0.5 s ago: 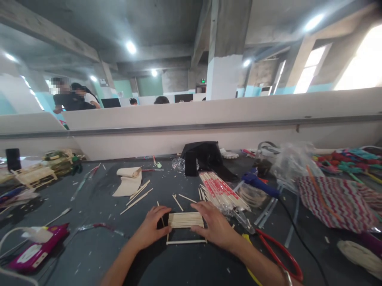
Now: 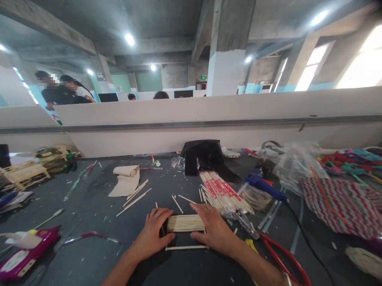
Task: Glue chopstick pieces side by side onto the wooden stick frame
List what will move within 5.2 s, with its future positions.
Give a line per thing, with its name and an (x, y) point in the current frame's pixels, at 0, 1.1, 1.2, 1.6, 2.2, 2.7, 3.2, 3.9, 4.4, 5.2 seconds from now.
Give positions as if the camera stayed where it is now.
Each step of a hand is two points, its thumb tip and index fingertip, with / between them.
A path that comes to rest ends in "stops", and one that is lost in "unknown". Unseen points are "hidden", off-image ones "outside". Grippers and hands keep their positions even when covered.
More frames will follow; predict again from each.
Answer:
left hand: (171, 235)/(174, 213) (172, 230)/(172, 203) (172, 229)/(171, 203) (174, 217)/(175, 211) (175, 232)/(178, 215) (167, 210)/(167, 203) (167, 221)/(169, 214) (168, 227)/(165, 233) (170, 227)/(167, 232) (167, 223)/(163, 228)
right hand: (195, 237)/(191, 205) (195, 232)/(190, 210) (194, 233)/(190, 208) (195, 230)/(192, 206) (196, 232)/(191, 208) (202, 215)/(200, 200) (211, 225)/(204, 209) (210, 225)/(202, 210) (209, 225)/(200, 210) (210, 221)/(203, 224)

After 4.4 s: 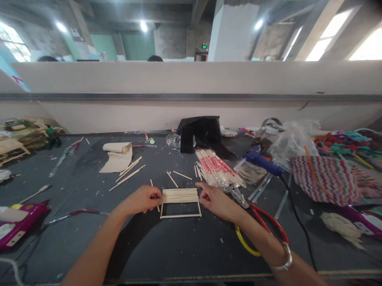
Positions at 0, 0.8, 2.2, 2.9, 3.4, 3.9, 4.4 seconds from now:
left hand: (164, 200)/(161, 205) (160, 197)/(157, 201) (163, 192)/(160, 197) (164, 192)/(159, 202) (164, 194)/(161, 203) (165, 196)/(159, 201) (161, 191)/(161, 197)
right hand: (202, 198)/(194, 185) (203, 195)/(196, 198) (204, 196)/(197, 200) (203, 196)/(198, 201) (203, 196)/(197, 202) (205, 196)/(199, 201) (204, 193)/(197, 196)

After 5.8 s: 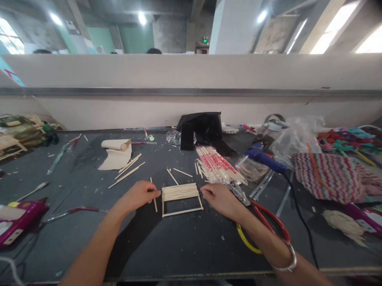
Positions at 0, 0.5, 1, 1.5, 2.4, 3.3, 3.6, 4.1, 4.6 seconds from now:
left hand: (162, 192)/(154, 201) (165, 197)/(160, 203) (161, 188)/(154, 197) (160, 178)/(150, 188) (169, 197)/(173, 173) (169, 189)/(171, 184) (175, 199)/(175, 186) (178, 204)/(179, 191) (178, 204)/(179, 192)
right hand: (207, 193)/(208, 201) (205, 195)/(203, 203) (203, 190)/(200, 196) (202, 185)/(208, 195) (205, 165)/(204, 174) (193, 183)/(190, 178) (192, 187)/(189, 183) (185, 200)/(185, 192) (185, 200)/(184, 193)

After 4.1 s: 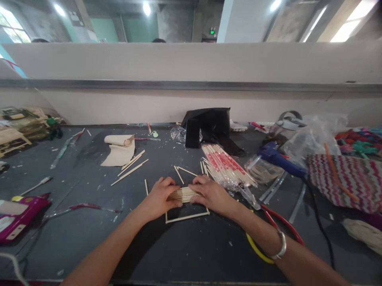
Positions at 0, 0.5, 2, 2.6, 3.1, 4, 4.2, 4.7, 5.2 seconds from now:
left hand: (182, 204)/(183, 190) (183, 205)/(183, 192) (182, 205)/(184, 192) (180, 195)/(179, 184) (163, 174)/(153, 191) (172, 189)/(161, 210) stops
right hand: (190, 200)/(190, 192) (190, 201)/(189, 193) (191, 201)/(189, 191) (199, 182)/(198, 186) (209, 172)/(213, 187) (200, 179)/(207, 199) (200, 180)/(207, 198) (199, 179)/(206, 195) (198, 180)/(205, 192)

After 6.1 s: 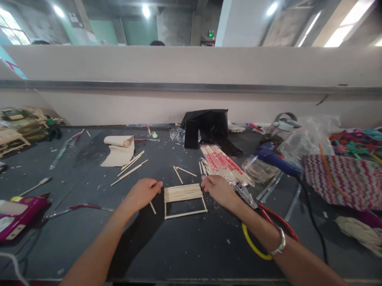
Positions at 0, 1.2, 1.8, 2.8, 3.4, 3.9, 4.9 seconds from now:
wooden stick frame with chopstick slats: (184, 199) (181, 190) (184, 199) (182, 192) stops
short chopstick piece: (178, 175) (178, 175) (176, 172) (187, 164) stops
left hand: (163, 183)/(159, 195) (168, 188)/(168, 167) (167, 200)/(175, 173) (165, 181)/(167, 172) (164, 182)/(163, 181) (172, 199)/(172, 182) (169, 183)/(170, 180)
right hand: (204, 176)/(203, 188) (201, 177)/(196, 176) (177, 177)/(180, 170) (203, 177)/(204, 183) (206, 183)/(204, 188) (200, 194)/(204, 199) (207, 178)/(209, 181)

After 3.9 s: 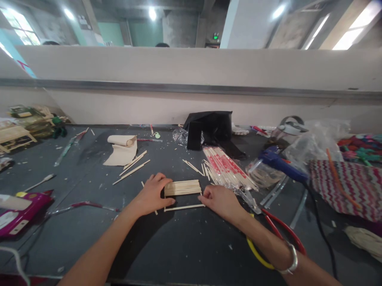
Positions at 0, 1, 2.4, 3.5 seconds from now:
wooden stick frame with chopstick slats: (183, 194) (183, 192) (200, 160) (184, 168)
left hand: (174, 201)/(174, 184) (171, 184)/(172, 181) (176, 163)/(176, 162) (167, 165)/(166, 164)
right hand: (202, 196)/(206, 201) (210, 180)/(212, 184) (172, 205)/(169, 193) (202, 168)/(199, 168)

